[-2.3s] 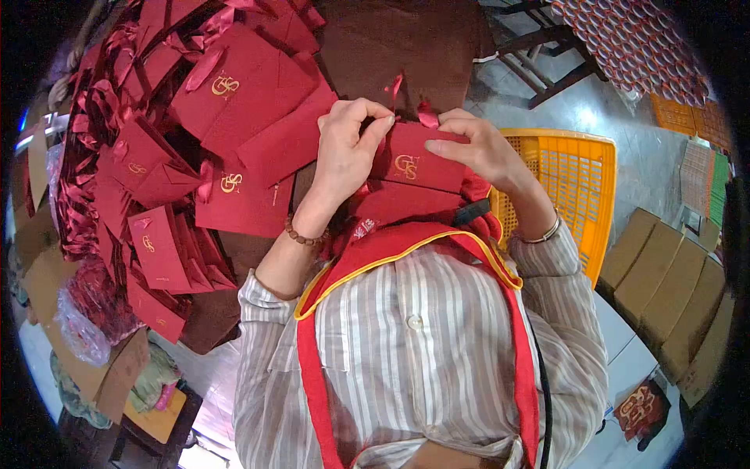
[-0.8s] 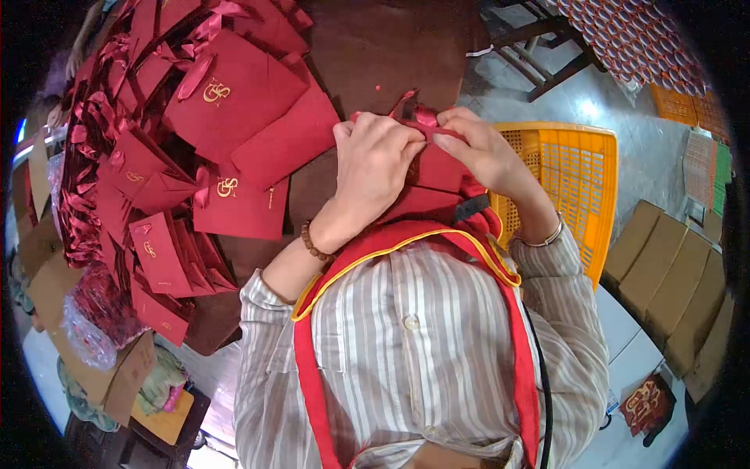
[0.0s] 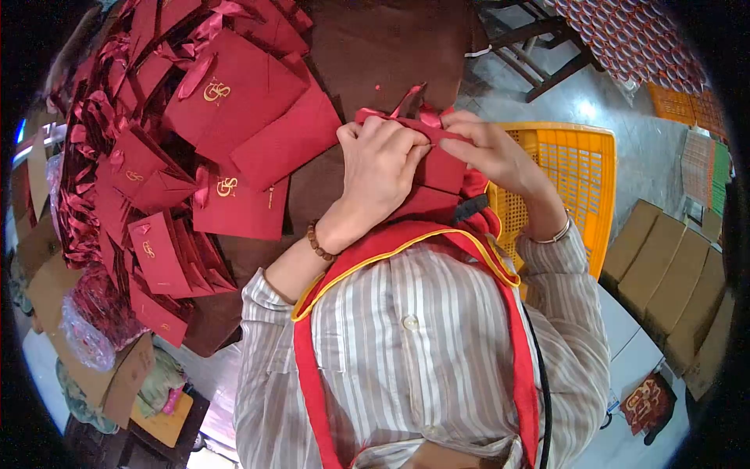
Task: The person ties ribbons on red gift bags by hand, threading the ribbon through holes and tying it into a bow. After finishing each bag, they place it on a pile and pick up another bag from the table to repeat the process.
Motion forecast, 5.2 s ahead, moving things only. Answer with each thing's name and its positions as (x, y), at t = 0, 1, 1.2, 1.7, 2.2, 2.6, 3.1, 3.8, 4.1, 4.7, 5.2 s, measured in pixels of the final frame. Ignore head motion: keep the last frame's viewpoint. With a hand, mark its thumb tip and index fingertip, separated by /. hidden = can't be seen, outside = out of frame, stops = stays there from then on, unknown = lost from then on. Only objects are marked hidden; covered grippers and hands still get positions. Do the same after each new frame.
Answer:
red gift bag with gold logo: (429, 168) (416, 169) (428, 169) (433, 170) (426, 154) (411, 154) (430, 164) (436, 168) (437, 170) (433, 171) (439, 156)
red satin ribbon: (377, 116) (372, 117) (376, 121) (381, 127) (387, 134) (382, 140) hidden hidden hidden hidden (388, 133)
left hand: (422, 146)/(419, 142) (398, 143)/(394, 139) (418, 152)/(417, 150) (424, 155)/(428, 155) (430, 170)/(429, 165) (430, 183)/(433, 181) (432, 156)/(428, 155) (427, 155)/(424, 153) (428, 154)/(427, 155) (422, 157)/(420, 155) (428, 164)/(431, 166)
right hand: (446, 148)/(436, 140) (439, 156)/(431, 144) (442, 156)/(434, 148) (447, 160)/(437, 144) (451, 163)/(443, 154) (444, 159)/(438, 147) (446, 157)/(438, 145) (449, 157)/(441, 145) (448, 157)/(440, 145) (445, 154)/(436, 147) (454, 164)/(443, 149)

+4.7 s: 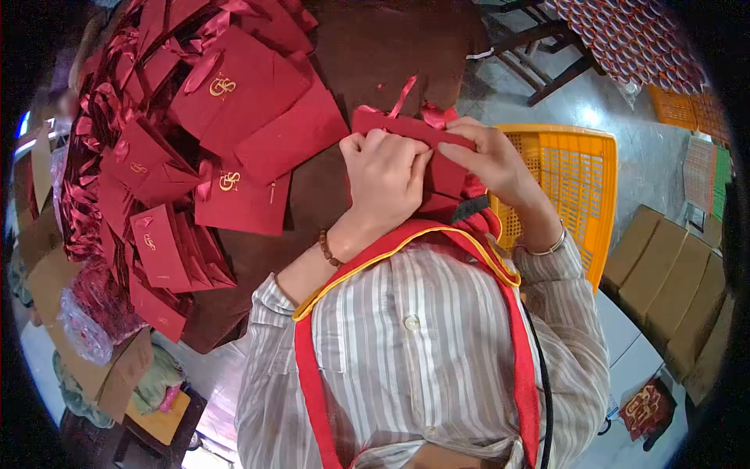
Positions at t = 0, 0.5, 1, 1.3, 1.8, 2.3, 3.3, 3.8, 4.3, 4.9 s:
red gift bag with gold logo: (434, 168) (439, 153) (433, 168) (435, 167) (422, 142) (440, 165) (434, 163) (424, 165) (433, 160) (421, 169)
red satin ribbon: hidden (389, 129) hidden hidden hidden hidden (378, 122) (376, 120) (375, 124) (366, 126)
left hand: (423, 153)/(421, 152) (429, 161)/(431, 162) (428, 149)/(423, 151) (429, 148)/(426, 148) (430, 158)/(435, 153) (429, 152)/(430, 148) (431, 144)/(427, 144) (424, 140)/(417, 131) (430, 143)/(429, 141) (416, 149)/(411, 137)
right hand: (446, 151)/(437, 144) (454, 161)/(444, 147) (451, 150)/(441, 147) (448, 154)/(438, 144) (453, 162)/(447, 142) (455, 156)/(448, 137) (452, 149)/(447, 128) (441, 151)/(437, 135) (446, 153)/(445, 134) (431, 150)/(429, 132)

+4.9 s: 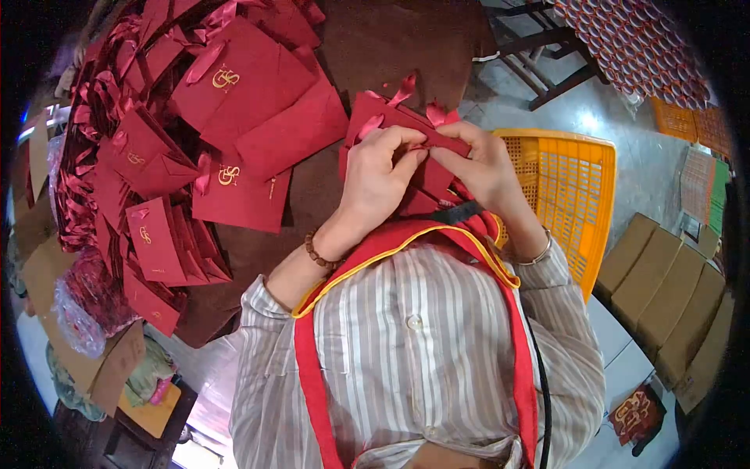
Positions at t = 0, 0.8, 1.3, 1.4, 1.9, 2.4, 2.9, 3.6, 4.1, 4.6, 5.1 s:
red gift bag with gold logo: (424, 171) (433, 169) (429, 141) (429, 142) (437, 169) (435, 179) (437, 180) (433, 176) (424, 170) (431, 169) (411, 156)
red satin ribbon: (371, 125) (378, 124) (375, 126) (376, 128) (379, 125) (442, 156) (447, 161) (444, 154) (458, 130) (461, 124) (431, 126)
left hand: (420, 151)/(416, 138) (430, 150)/(425, 146) (429, 157)/(429, 153) (429, 157)/(429, 154) (436, 160)/(433, 150) (435, 164)/(433, 147) (439, 165)/(428, 157) (431, 163)/(428, 152) (418, 141)/(413, 139) (427, 153)/(431, 135) (384, 136)/(402, 95)
right hand: (436, 152)/(434, 135) (444, 154)/(444, 135) (447, 156)/(448, 134) (449, 160)/(449, 135) (463, 153)/(445, 145) (462, 159)/(448, 157) (464, 165)/(451, 155) (459, 162)/(455, 152) (508, 100)/(495, 93) (477, 130)/(493, 94) (475, 103)/(466, 93)

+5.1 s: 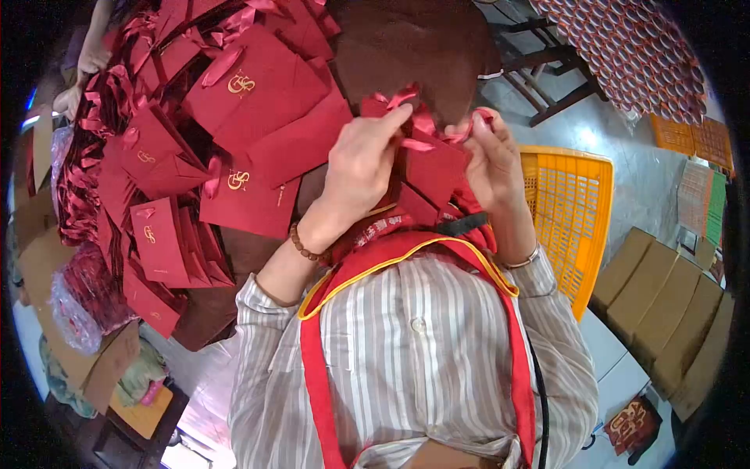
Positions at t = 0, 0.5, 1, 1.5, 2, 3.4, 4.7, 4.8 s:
red gift bag with gold logo: (420, 170) (425, 161) (432, 175) (428, 189) (419, 186) (394, 188) (345, 116) (273, 98)
red satin ribbon: (439, 142) (440, 156) (459, 148) (447, 161) (427, 150) (388, 161) hidden hidden
left hand: (394, 149)/(414, 112) (379, 117)/(368, 81) (398, 140)/(405, 127) (394, 171)/(397, 160) (400, 167)/(401, 159) (356, 184)/(364, 158) (292, 108)/(289, 80) (181, 103)/(183, 76)
right hand: (481, 122)/(474, 112) (497, 106)/(492, 110) (539, 106)/(524, 106) (475, 150)/(462, 151) (443, 156)/(443, 150) (425, 199)/(415, 179) (353, 109)/(338, 52) (342, 49)/outside

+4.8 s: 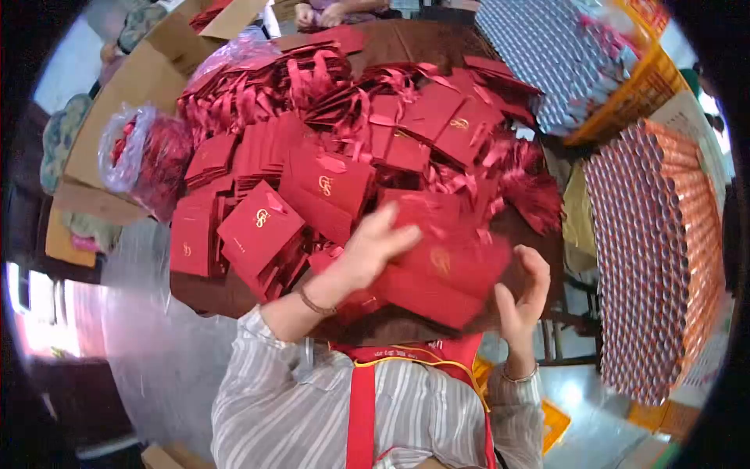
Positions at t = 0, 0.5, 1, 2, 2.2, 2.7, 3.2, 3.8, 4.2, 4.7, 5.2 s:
red gift bag with gold logo: (443, 270) (429, 116) stops
red gift bag with gold logo: (260, 226) (260, 226) (260, 226) (295, 244) (304, 245) (304, 251) (319, 248) (278, 251) (270, 249) (277, 239) (277, 241)
red gift bag with gold logo: hidden hidden hidden (230, 274) (225, 283) (214, 283) (214, 283) (250, 291) (265, 291) (278, 290) (267, 287)
red gift bag with gold logo: hidden hidden hidden (248, 258) (253, 256) (273, 282) (250, 280) (278, 295) (281, 298) (269, 293) (258, 287)
left hand: (417, 231)/(422, 206) (405, 76)/(399, 62) (341, 116)/(339, 90) (279, 273)/(253, 256) (257, 275)/(235, 262) (223, 265)/(223, 256) (211, 286)/(215, 276) (232, 271)/(229, 256) (243, 268)/(230, 253) (268, 264)/(249, 247) (209, 257)/(186, 250)
right hand: (495, 287)/(521, 256) (423, 301)/(428, 292) (444, 304)/(446, 299) (324, 305)/(333, 267) (333, 278)/(339, 269) (320, 271)/(338, 258) (340, 270)/(341, 265) (303, 268)/(319, 251) (287, 265)/(305, 245) (326, 284)/(327, 272) (323, 302)/(321, 292)

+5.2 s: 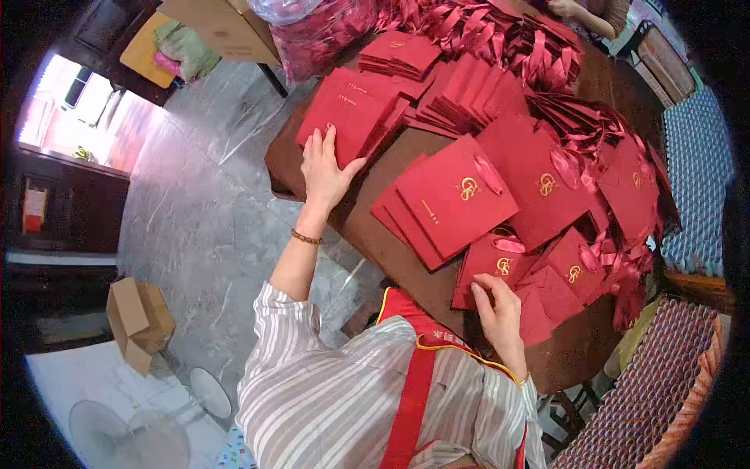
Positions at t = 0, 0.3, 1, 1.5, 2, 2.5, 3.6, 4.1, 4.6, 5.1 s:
red gift bag with gold logo: (345, 117) (323, 109) (594, 352) (554, 384) (544, 392) (538, 388) (528, 397) (527, 398) (523, 392) (520, 395)
left hand: (356, 155)/(330, 130) (317, 127)/(315, 116) (604, 328)/(612, 324) (574, 366)/(580, 364) (591, 365)/(591, 362) (611, 337)/(613, 337) (537, 368)/(538, 363) (549, 367)/(549, 363) stops
right hand: (477, 288)/(479, 277) (492, 301)/(493, 292) (593, 376)/(607, 367) (572, 398)/(587, 394) (557, 386)/(564, 384) (552, 378)/(558, 377) (550, 386)/(552, 381) (544, 379)/(542, 374) (539, 376)/(538, 371) (535, 376)/(531, 375)

